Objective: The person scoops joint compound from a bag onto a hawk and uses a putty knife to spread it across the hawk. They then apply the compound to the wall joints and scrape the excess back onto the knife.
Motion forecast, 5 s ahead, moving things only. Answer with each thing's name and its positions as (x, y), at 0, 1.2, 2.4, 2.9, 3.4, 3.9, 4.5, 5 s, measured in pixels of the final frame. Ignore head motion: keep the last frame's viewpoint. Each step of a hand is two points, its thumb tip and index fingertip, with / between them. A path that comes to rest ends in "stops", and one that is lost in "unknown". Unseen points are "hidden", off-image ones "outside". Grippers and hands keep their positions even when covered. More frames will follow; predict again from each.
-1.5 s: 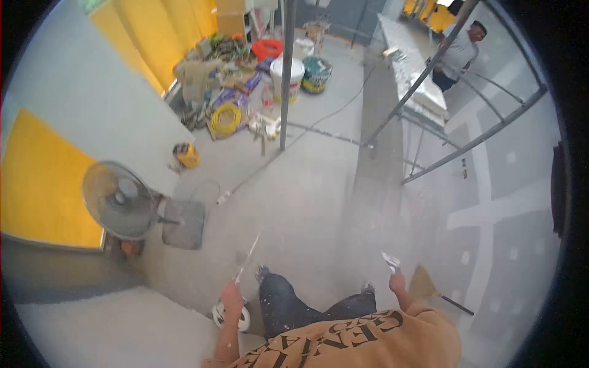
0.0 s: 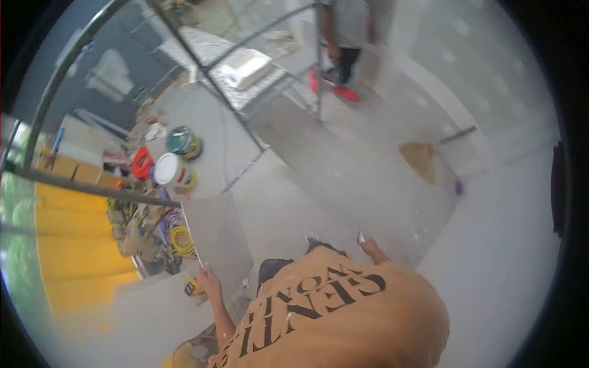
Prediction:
white square board (hawk): (217, 237) (175, 123) (170, 129) (140, 106) (122, 98) (126, 106) (128, 77) (171, 55)
putty knife with white handle: (361, 236) (330, 232) (316, 230) (253, 153) (219, 129) (213, 125) (170, 79) (180, 65)
left hand: (206, 264)/(199, 264) (155, 143)/(158, 149) (159, 161)/(155, 163) (130, 132)/(132, 132) (113, 124)/(115, 126) (119, 114)/(121, 116) (117, 101)/(120, 101) (157, 69)/(162, 71)
right hand: (359, 241)/(365, 242) (326, 235)/(328, 245) (312, 233)/(319, 239) (258, 164)/(265, 165) (226, 137)/(232, 134) (214, 134)/(219, 131) (165, 84)/(167, 87) (175, 71)/(177, 74)

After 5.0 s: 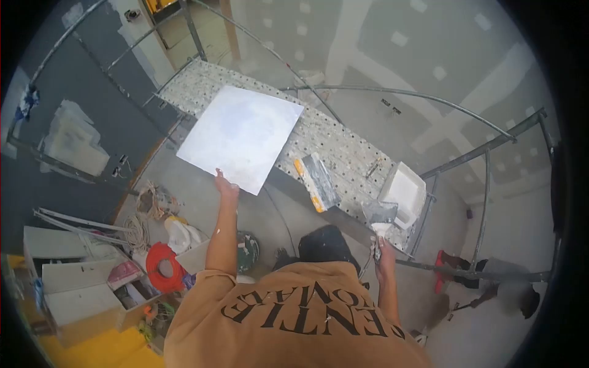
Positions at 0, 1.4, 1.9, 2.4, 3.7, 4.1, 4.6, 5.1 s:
white square board (hawk): (240, 137) (249, 122) stops
putty knife with white handle: (380, 221) (379, 217) (387, 193) (374, 141) (360, 127) (360, 123) (359, 125) (370, 118)
wide scraper with orange grip: (317, 181) (316, 183) (328, 149) (346, 134) (347, 127) stops
left hand: (216, 166)/(222, 165) (312, 194)/(316, 202) (323, 164)/(322, 160) (340, 137)/(339, 123) (348, 145)/(343, 119) unknown
right hand: (381, 236)/(374, 235) (368, 226)/(369, 224) (381, 210)/(389, 203) (374, 157)/(373, 145) (363, 136)/(360, 130) (363, 132)/(360, 124) (364, 134)/(360, 128) (374, 128)/(371, 120)

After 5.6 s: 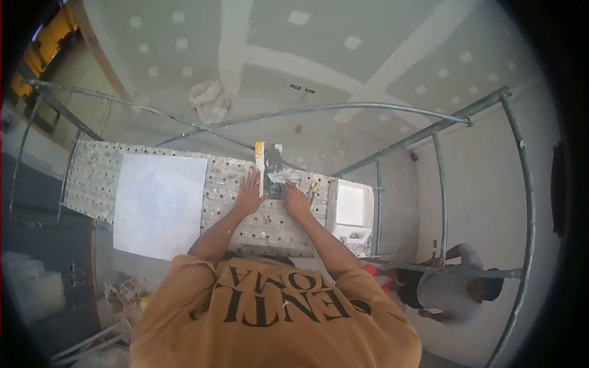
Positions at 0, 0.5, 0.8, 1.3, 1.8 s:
putty knife with white handle: (284, 178) (279, 173) (278, 170) (277, 151) (277, 158)
right hand: (290, 195)/(284, 183) (279, 187)/(278, 179) (280, 183)/(278, 174) (277, 160)/(276, 155) (280, 165)/(279, 161)

